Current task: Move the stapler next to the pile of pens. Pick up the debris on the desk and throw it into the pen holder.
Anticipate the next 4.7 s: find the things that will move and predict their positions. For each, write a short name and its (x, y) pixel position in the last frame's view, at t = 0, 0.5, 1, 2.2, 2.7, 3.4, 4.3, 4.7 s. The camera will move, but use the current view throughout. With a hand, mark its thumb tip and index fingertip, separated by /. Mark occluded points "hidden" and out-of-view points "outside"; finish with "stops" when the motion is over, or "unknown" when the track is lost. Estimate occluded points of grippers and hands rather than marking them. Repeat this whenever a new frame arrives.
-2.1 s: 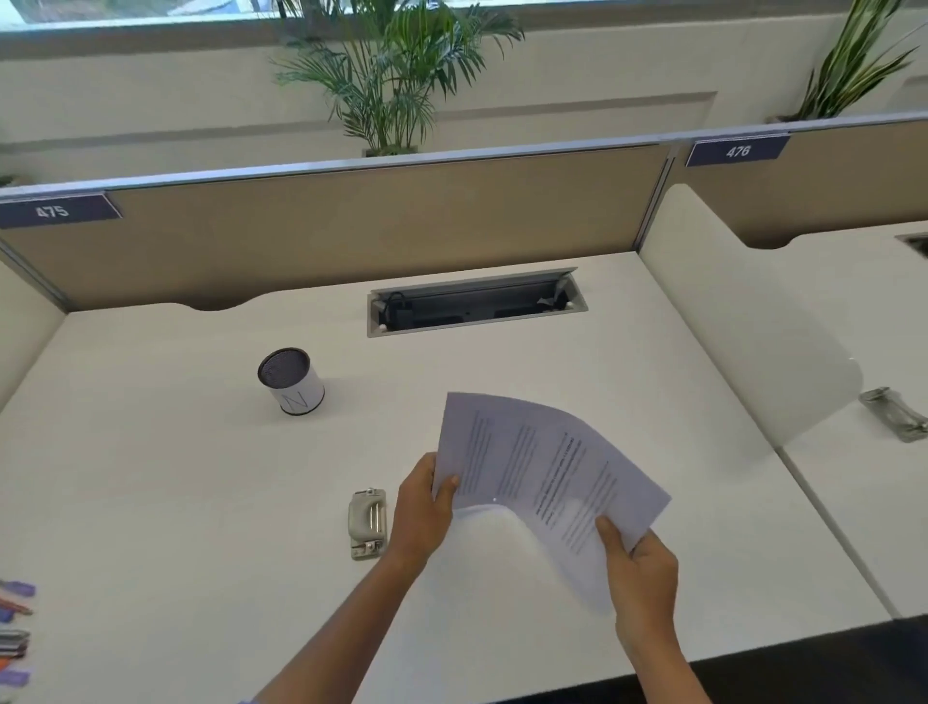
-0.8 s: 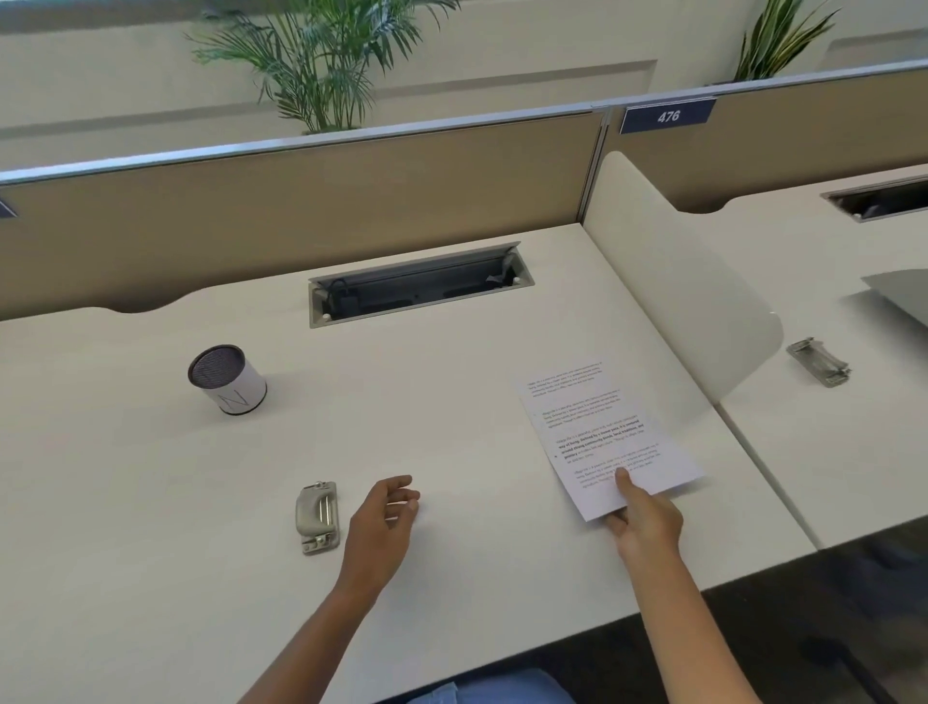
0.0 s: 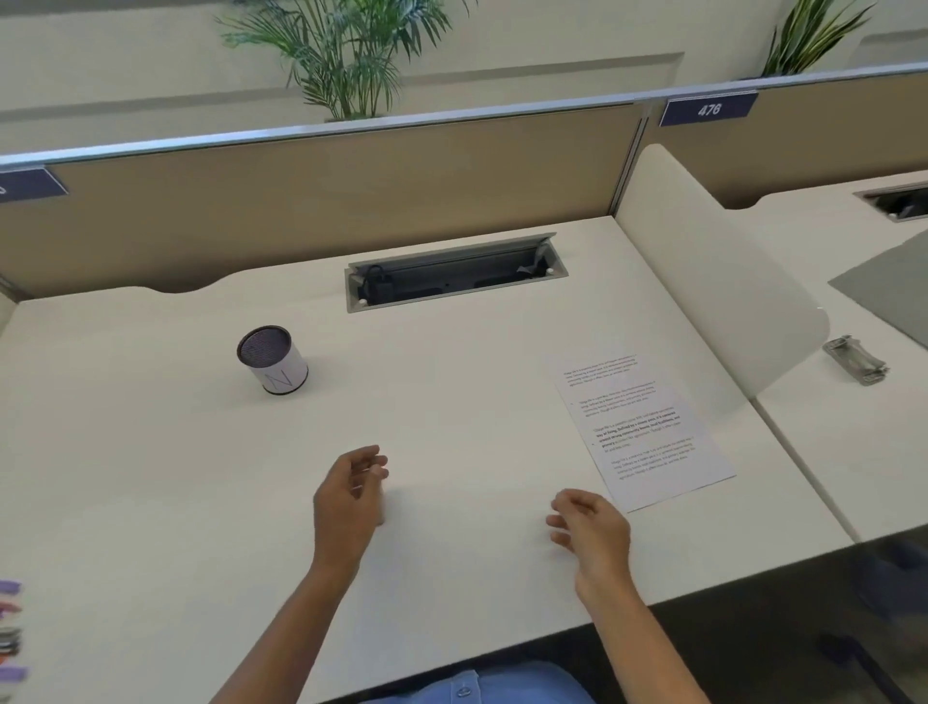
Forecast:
gray metal hole punch (stapler): (363, 494) (363, 494) (360, 494) (149, 563) (48, 608) stops
left hand: (378, 470)/(380, 453) (339, 481)/(338, 470) (345, 497)/(349, 488) (129, 580)/(134, 560) (27, 626)/(33, 605) (62, 589)/(26, 563) (336, 516)/(307, 480) (331, 508)/(310, 474)
right hand: (562, 507)/(564, 500) (401, 488)/(400, 482) (381, 495)/(379, 487) (159, 562)/(164, 556) (64, 605)/(69, 598) (148, 561)/(155, 534) (413, 486)/(425, 452) (418, 500)/(411, 486)

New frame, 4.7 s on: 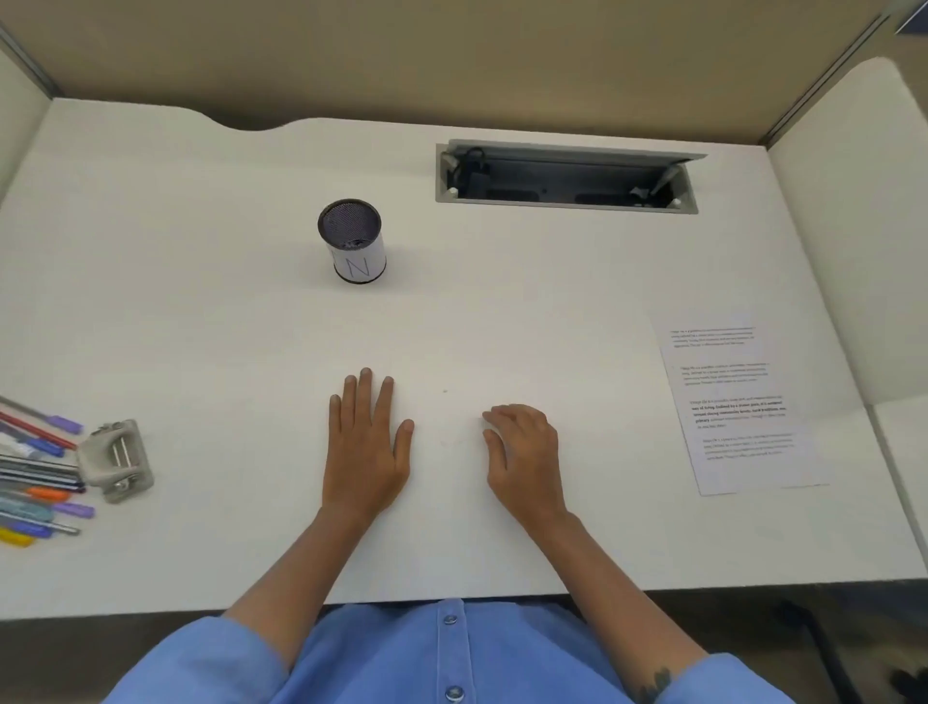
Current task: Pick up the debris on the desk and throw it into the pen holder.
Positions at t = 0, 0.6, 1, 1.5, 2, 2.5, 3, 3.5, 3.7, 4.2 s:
right hand: (496, 435)/(490, 419) (467, 450)/(456, 437) (446, 436)/(447, 437) (455, 391)/(452, 392) (458, 397)/(451, 391) (445, 393)/(445, 381) (448, 384)/(446, 389) (452, 382)/(451, 390) stops

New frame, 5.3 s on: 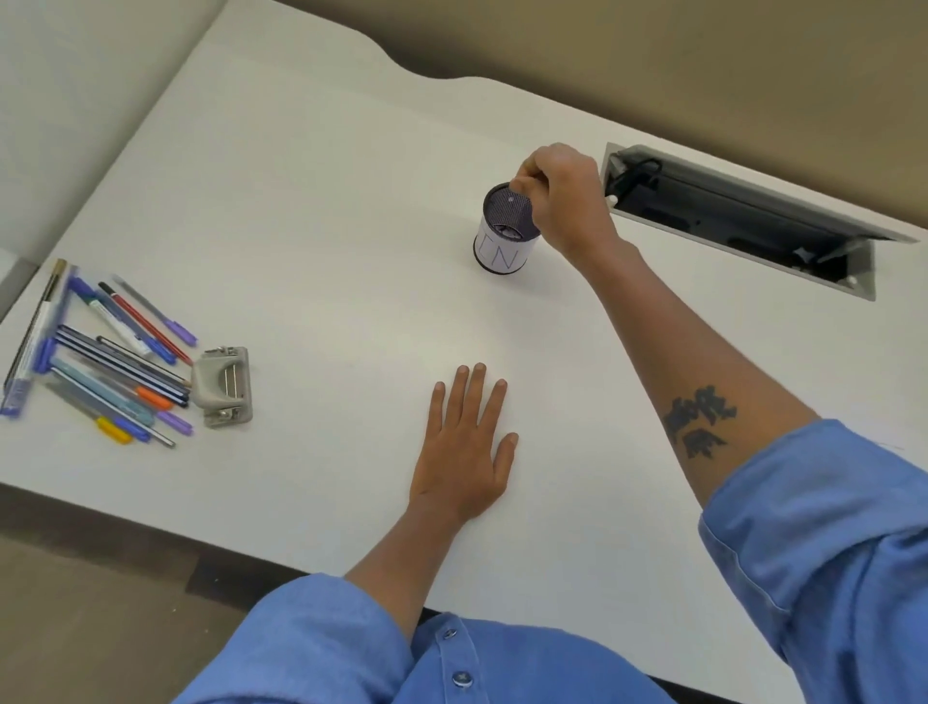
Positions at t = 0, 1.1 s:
right hand: (522, 183)/(525, 191) (547, 196)/(527, 193)

